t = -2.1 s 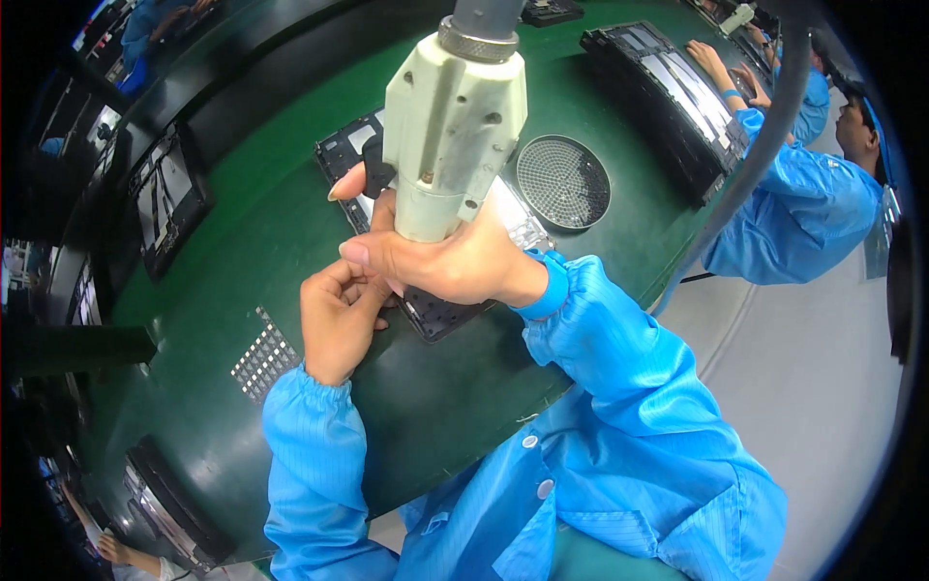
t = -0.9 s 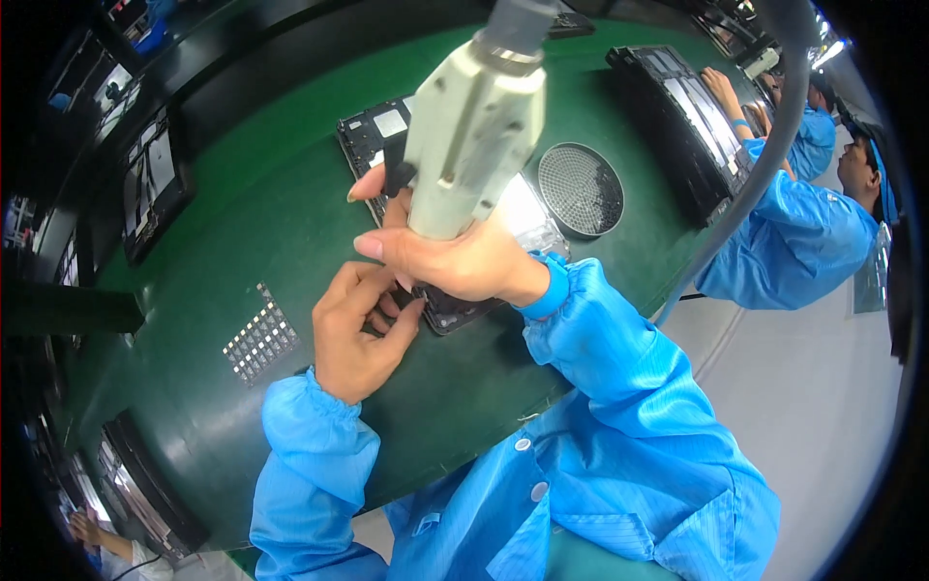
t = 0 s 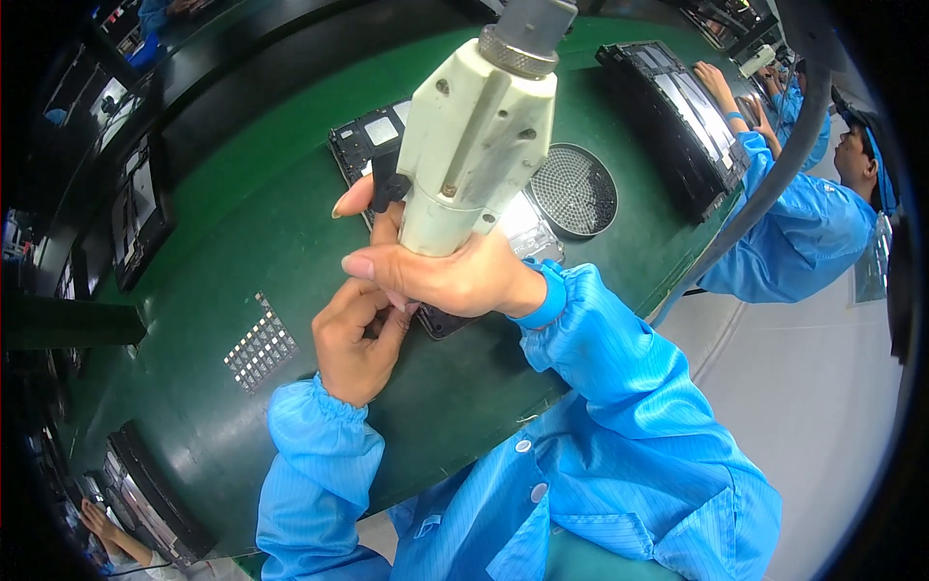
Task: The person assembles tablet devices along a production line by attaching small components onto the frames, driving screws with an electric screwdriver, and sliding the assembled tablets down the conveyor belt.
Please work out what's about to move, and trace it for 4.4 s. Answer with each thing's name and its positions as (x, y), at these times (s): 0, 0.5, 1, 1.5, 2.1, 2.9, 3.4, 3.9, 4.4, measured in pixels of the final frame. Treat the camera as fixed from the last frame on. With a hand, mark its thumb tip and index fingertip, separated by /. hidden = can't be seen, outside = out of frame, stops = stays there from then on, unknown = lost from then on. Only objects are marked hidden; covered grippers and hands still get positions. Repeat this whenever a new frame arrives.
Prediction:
white electric screwdriver: (473, 138) (465, 143) (452, 122) (418, 140) (397, 140) (412, 202) (451, 194) (498, 185) (555, 178)
black tablet frame: (443, 218) (441, 217) (443, 214) (456, 208) (438, 214) (238, 103) (145, 186) stops
black tablet frame: (682, 109) (682, 109) (682, 109) (682, 109) (682, 109) (682, 109) (682, 109) (704, 71) (374, 248)
left hand: (405, 304)/(403, 291) (410, 304)/(395, 289) (443, 328)/(414, 286) (453, 324)/(425, 282) (441, 331)/(416, 289) (230, 179)/(220, 156) (645, 191)/(664, 137) (710, 84)/(720, 63) (329, 365)/(340, 308)
right hand: (361, 272)/(351, 175) (360, 263)/(351, 183) (354, 218)/(354, 168) (355, 237)/(350, 197) (339, 238)/(334, 205) (384, 289)/(362, 210) (498, 488)/(406, 427) (620, 498)/(587, 458) (570, 323)/(539, 264)

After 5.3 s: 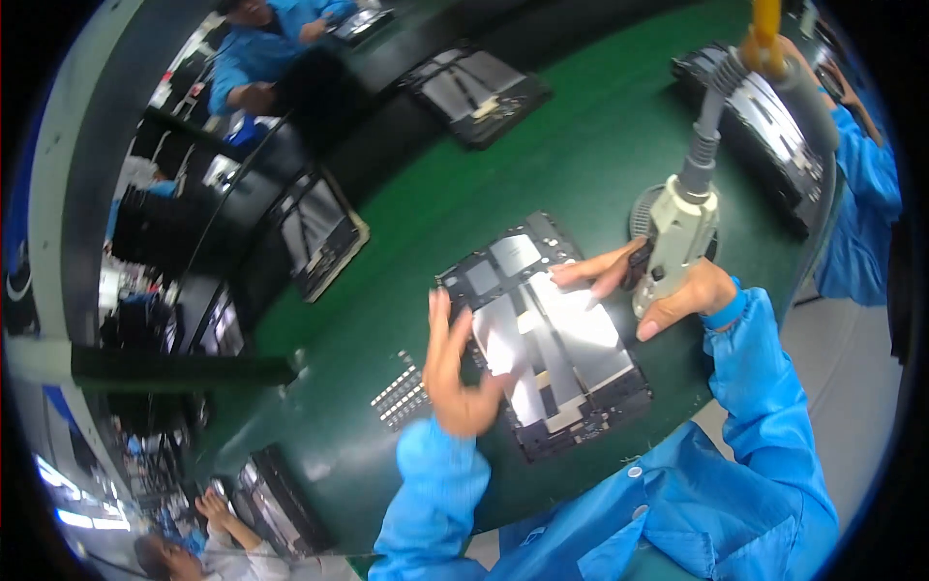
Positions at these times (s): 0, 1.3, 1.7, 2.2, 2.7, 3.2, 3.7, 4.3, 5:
white electric screwdriver: (676, 240) (677, 204) (716, 199) (698, 195) (736, 104) (687, 108) (691, 103) (711, 136) (736, 165)
black tablet frame: (544, 337) (569, 286) stops
panel of small circuit components: (401, 395) (401, 395) (411, 374) (408, 385) (412, 378) stops
left hand: (516, 361)/(470, 308) (353, 415)/(346, 403) (415, 379)/(387, 354) (410, 358)/(399, 338) (470, 380)/(463, 393) (539, 325)/(542, 309) (467, 371)/(460, 359) (523, 367)/(516, 360) (557, 374)/(548, 345)
right hand: (645, 341)/(598, 292) (600, 291)/(575, 225) (635, 266)/(623, 205) (627, 258)/(619, 206) (674, 147)/(677, 125) (646, 154)/(648, 132) (648, 152)/(652, 129) (650, 158)/(652, 120) (624, 229)/(614, 173)

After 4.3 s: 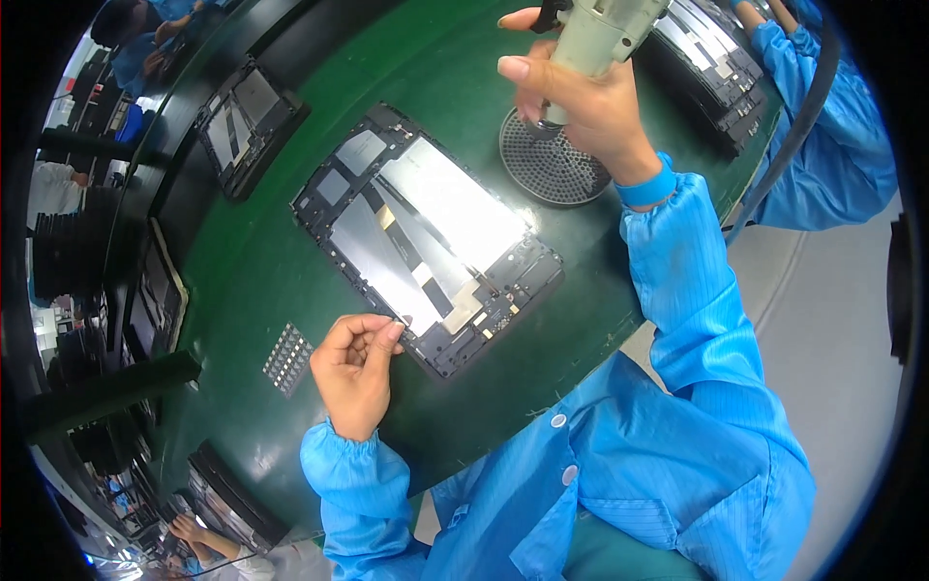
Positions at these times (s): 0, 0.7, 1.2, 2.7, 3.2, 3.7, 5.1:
white electric screwdriver: (602, 32) (624, 48) (380, 131) outside outside (565, 15) (510, 98)
black tablet frame: (427, 240) (427, 240) (435, 218) (442, 204) (463, 196) (413, 175) (271, 101)
left hand: (396, 327)/(388, 321) (438, 330)/(419, 300) (454, 306)/(434, 278) (480, 328)/(454, 303) (489, 328)/(485, 311) (489, 286)/(493, 262) (332, 166)/(318, 140)
right hand: (510, 63)/(517, 20) (440, 160)/(432, 86) (328, 267)/(317, 214) (487, 54)/(499, 32) (484, 57)/(494, 38) (406, 129)/(410, 73) (412, 200)/(406, 103)

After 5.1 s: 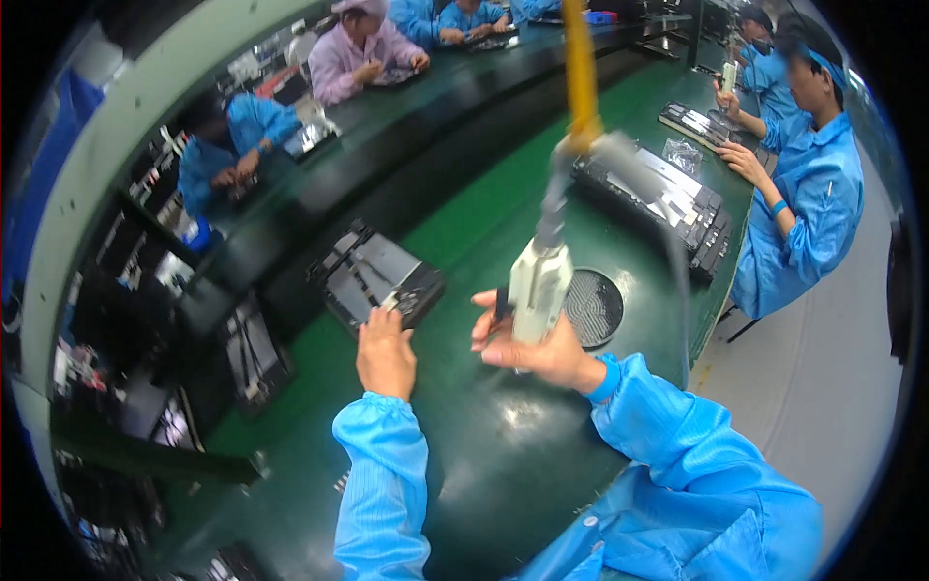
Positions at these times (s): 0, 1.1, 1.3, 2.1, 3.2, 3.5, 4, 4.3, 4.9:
white electric screwdriver: (539, 290) (460, 323) (483, 315) (570, 205) (615, 213) (605, 232) (557, 239) (526, 236) (513, 239)
black tablet frame: (377, 280) (242, 359) stops
black tablet frame: (254, 353) (335, 379) (348, 383) (507, 371) (490, 382) stops
left hand: (405, 334)/(395, 313) (181, 383)/(169, 391) (337, 474)/(296, 410) (542, 464)/(537, 433) (349, 505)/(327, 490) (344, 498)/(330, 490) (336, 485)/(328, 482) (338, 479)/(335, 468) (363, 480)/(361, 487)
right hand: (486, 356)/(478, 296) (458, 366)/(455, 329) (480, 368)/(474, 318) (530, 256)/(534, 237) (548, 267)/(549, 231) (546, 277)/(548, 238) (528, 278)/(531, 243) (530, 281)/(533, 258) (535, 285)/(531, 263)

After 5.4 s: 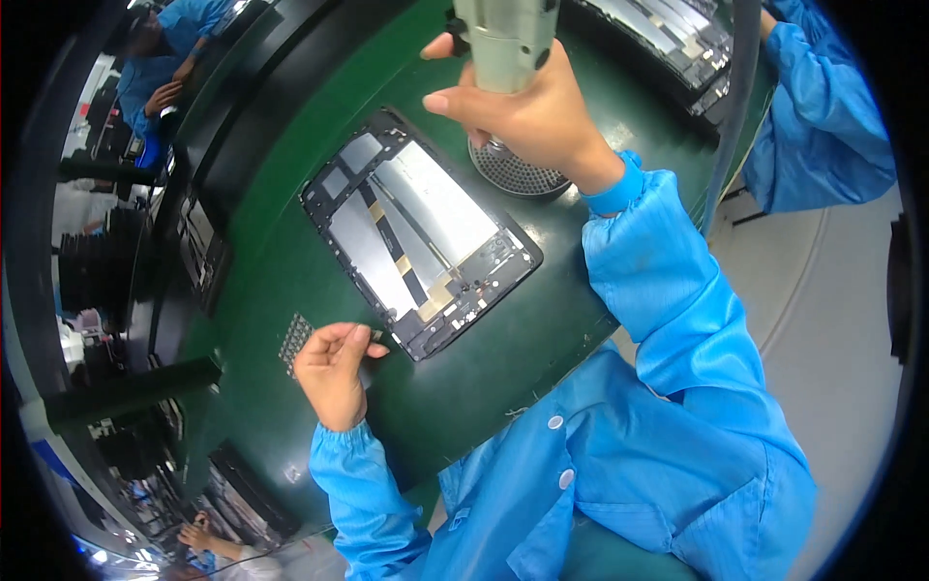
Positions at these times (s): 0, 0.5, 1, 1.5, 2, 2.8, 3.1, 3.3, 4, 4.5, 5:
white electric screwdriver: (507, 36) (477, 91) (372, 179) (356, 204) (341, 222) (430, 131) (522, 6) (493, 19) (477, 30) (341, 155) (344, 196)
black tablet frame: (420, 235) (420, 235) (420, 235) (420, 235) (420, 235) (420, 235) (417, 220) (416, 215) (419, 216) (406, 227) (389, 230)
left hand: (358, 328)/(356, 324) (390, 304)/(381, 301) (389, 303)/(385, 299) (387, 299)/(384, 297) (388, 304)/(385, 302) (416, 329)/(400, 312) (476, 325)/(492, 303) (476, 320)/(476, 299) (474, 323)/(470, 314) (474, 319)/(482, 295) (477, 325)/(480, 300)
right hand: (443, 103)/(438, 63) (369, 240)/(359, 162) (324, 319)/(305, 261) (316, 330)/(297, 271) (318, 325)/(301, 275) (355, 262)/(339, 188) (444, 82)/(457, 52) (434, 97)/(435, 63) (433, 97)/(438, 71) (306, 274)/(289, 228) (315, 304)/(300, 260)

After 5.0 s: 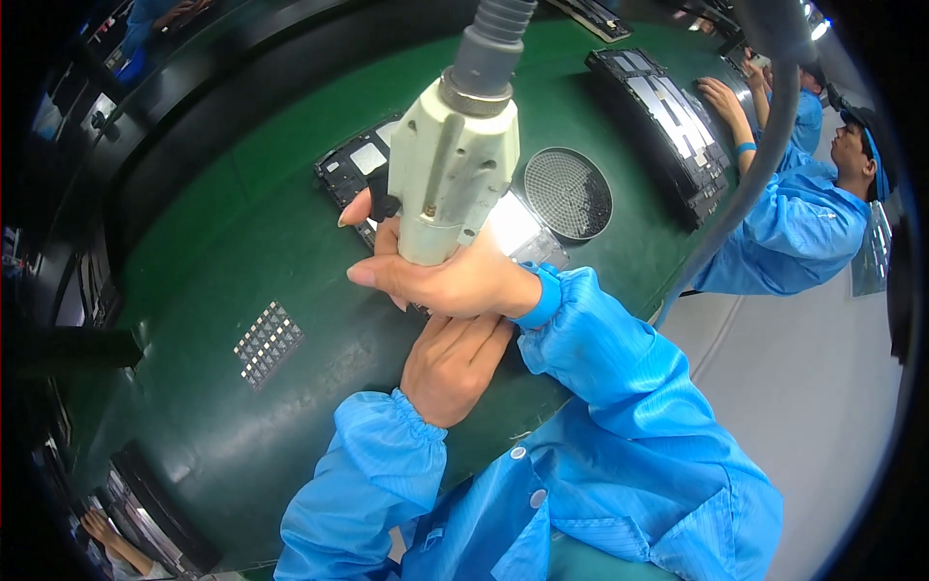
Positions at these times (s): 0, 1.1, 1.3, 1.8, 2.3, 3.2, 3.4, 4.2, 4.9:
white electric screwdriver: (451, 167) (425, 200) (410, 255) hidden hidden (637, 76) (610, 91) (669, 114) (667, 128)
black tablet frame: (436, 225) (231, 141) (215, 136) stops
black tablet frame: (665, 119) (665, 119) (665, 119) (675, 126) (647, 110) (452, 265) (459, 254) (447, 244) (437, 248)
panel of small circuit components: (267, 344) (267, 344) (267, 344) (267, 344) (267, 344) (267, 344) (267, 344) (267, 344) (285, 328)
left hand: (491, 342)/(504, 317) (293, 141)/(292, 123) (435, 91)/(434, 55) (675, 191)/(685, 151) (626, 137)/(671, 114) (435, 393)/(442, 351) (466, 386)/(471, 356) (421, 382)/(408, 347) (261, 348)/(248, 337)
right hand: (364, 276)/(354, 220) (434, 315)/(393, 250) (495, 431)/(424, 384) (644, 409)/(582, 405) (596, 361)/(541, 334) (590, 107)/(587, 91) (563, 123)/(563, 98) (580, 130)/(585, 101) (592, 136)/(589, 99)

